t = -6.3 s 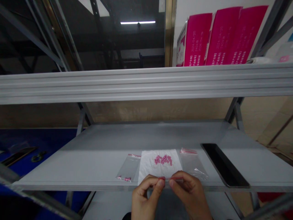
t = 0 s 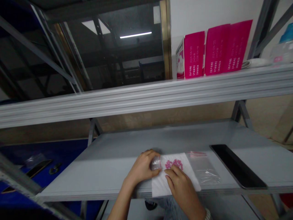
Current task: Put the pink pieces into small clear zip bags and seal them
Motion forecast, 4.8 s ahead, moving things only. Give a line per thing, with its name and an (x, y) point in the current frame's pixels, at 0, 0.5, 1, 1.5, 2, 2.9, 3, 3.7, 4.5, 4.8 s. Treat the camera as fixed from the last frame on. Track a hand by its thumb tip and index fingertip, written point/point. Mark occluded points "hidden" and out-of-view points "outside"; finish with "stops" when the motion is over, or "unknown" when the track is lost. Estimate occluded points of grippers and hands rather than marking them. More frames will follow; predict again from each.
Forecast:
small clear zip bag: (156, 164) (158, 164) (162, 176) (171, 189) (182, 201) (193, 153) (196, 158) (201, 165) stops
left hand: (158, 170)/(162, 159) (162, 172)/(164, 159) (168, 179)/(161, 162) (166, 182)/(168, 188) (180, 191)/(183, 200) (186, 139)/(186, 142) (187, 143)/(185, 144) (121, 199)/(124, 210) outside/(143, 217) outside/(144, 217)
right hand: (170, 175)/(164, 176) (169, 176)/(163, 175) (166, 175)/(167, 168) (173, 181)/(174, 187) (179, 193)/(184, 198) (197, 140)/(198, 146) (197, 144)/(201, 150) (258, 193)/(256, 201) outside/(237, 212) outside/(240, 216)

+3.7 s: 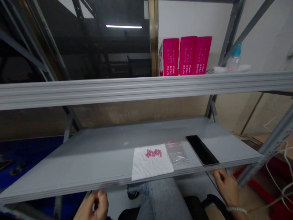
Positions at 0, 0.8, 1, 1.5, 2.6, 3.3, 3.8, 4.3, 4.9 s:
left hand: (102, 186)/(104, 196) (122, 211)/(124, 203) stops
right hand: (215, 169)/(214, 176) (206, 196)/(202, 187) (208, 198)/(204, 189) (200, 188)/(201, 186) (204, 196)/(204, 195) (200, 191)/(203, 193) (200, 190)/(201, 189) (201, 180)/(198, 180) (186, 158)/(182, 154)

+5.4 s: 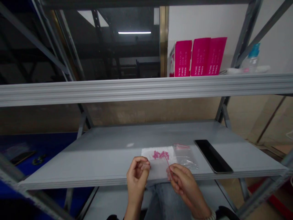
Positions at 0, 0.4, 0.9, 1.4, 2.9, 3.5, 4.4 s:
small clear zip bag: (158, 167) (155, 171) (159, 178) (158, 179) (162, 177) (160, 175) (160, 175)
left hand: (148, 164)/(147, 163) (143, 168)/(142, 161) (160, 172)/(156, 182) (151, 177)/(149, 188) (166, 183)/(160, 168) (164, 178)/(158, 168) (162, 176)/(158, 168)
right hand: (170, 165)/(169, 173) (163, 170)/(167, 178) (155, 178)/(160, 183) (161, 176)/(164, 180) (170, 161)/(170, 161) (166, 160)/(165, 160) (171, 157)/(170, 158)

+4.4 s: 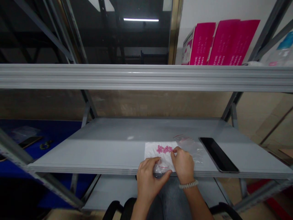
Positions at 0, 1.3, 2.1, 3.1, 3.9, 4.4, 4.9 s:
small clear zip bag: (162, 168) (162, 167) (162, 167) (162, 169) (162, 178) (159, 177) (145, 173)
left hand: (166, 170)/(162, 161) (167, 170)/(162, 161) (167, 170)/(162, 161) (164, 173)/(165, 175) (156, 166)/(158, 170) (156, 166)/(158, 171) (142, 162)/(144, 165)
right hand: (174, 152)/(174, 153) (168, 155)/(167, 157) (165, 155)/(164, 156) (169, 162)/(171, 163) (158, 169)/(160, 169) (157, 167)/(159, 169) (149, 162)/(150, 164)

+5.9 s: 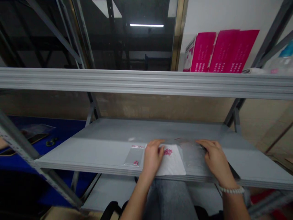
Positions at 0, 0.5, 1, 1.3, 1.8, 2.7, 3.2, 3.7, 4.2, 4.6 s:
small clear zip bag: (191, 154) (193, 153) (171, 166) (161, 167) (164, 170) (169, 180) (164, 185) (162, 173) stops
left hand: (160, 147)/(164, 142) (186, 141)/(187, 141) (165, 158)/(166, 160) (153, 158)/(154, 155) (167, 172)/(163, 180) (161, 180)/(160, 186) (171, 198)/(168, 172) (171, 180)/(163, 165) stops
right hand: (207, 153)/(194, 142) (205, 148)/(193, 141) (184, 158)/(181, 166) (172, 169)/(174, 177) (161, 177)/(166, 181) (171, 181)/(175, 189) (173, 184)/(176, 189) (173, 156)/(171, 153) (173, 153)/(171, 154) (171, 157)/(170, 157)

